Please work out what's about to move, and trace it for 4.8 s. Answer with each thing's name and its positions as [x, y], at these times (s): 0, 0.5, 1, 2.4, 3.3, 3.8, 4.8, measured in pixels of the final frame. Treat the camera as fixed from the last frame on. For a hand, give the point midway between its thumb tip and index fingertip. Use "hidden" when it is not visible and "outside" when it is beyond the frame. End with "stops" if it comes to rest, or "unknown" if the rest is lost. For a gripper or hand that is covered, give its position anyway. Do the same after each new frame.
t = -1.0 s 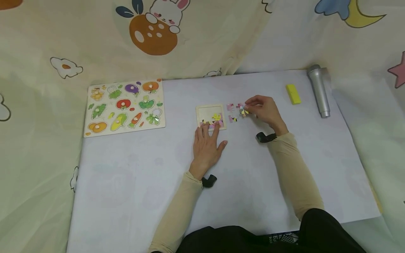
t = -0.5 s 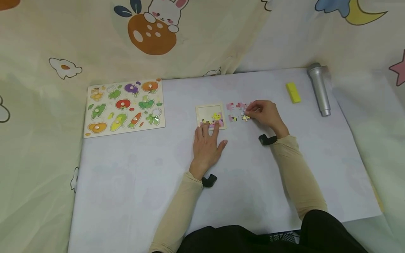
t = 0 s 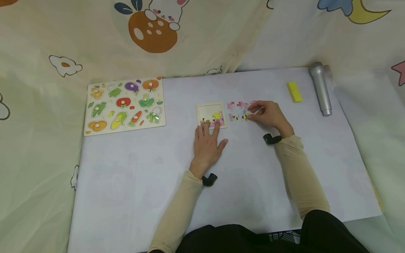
jigsaw piece with yellow bee face: [218, 115] [218, 115] [218, 115] [217, 116] [256, 110] [256, 113] hidden
right hand: [251, 113] [249, 112] [224, 114] [222, 115] [262, 111] [263, 113] [240, 111]

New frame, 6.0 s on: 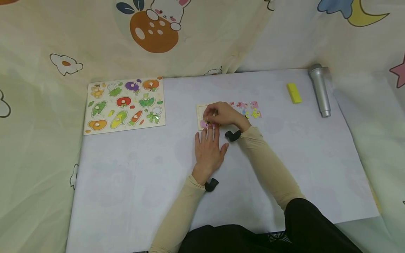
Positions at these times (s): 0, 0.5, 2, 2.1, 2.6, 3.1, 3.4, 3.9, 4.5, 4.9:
pink corner jigsaw piece with bee tail: [204, 123] [208, 115] [238, 129] stops
right hand: [207, 118] [211, 111] [240, 129] stops

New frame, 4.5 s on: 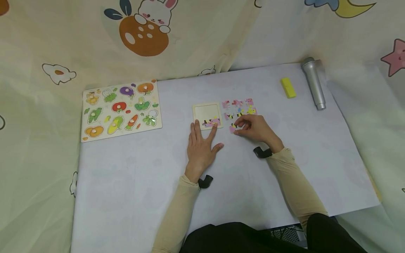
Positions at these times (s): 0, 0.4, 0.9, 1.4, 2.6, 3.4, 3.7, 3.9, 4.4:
pink edge jigsaw piece with stripes: [208, 122] [208, 122] [208, 122] [207, 123] [240, 108] [244, 127] [242, 126] [242, 126] hidden
right hand: [237, 130] [236, 129] [226, 117] [209, 123] [241, 108] [247, 127] [248, 126] [248, 126] [236, 120]

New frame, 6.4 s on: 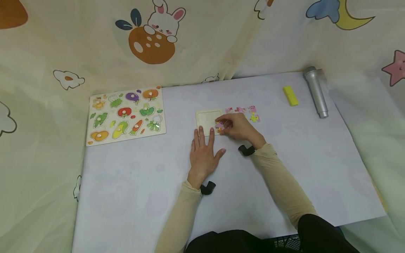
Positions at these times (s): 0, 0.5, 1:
pink corner jigsaw piece with flower: [220, 127] [257, 126] [261, 129]
right hand: [220, 128] [257, 126] [262, 130]

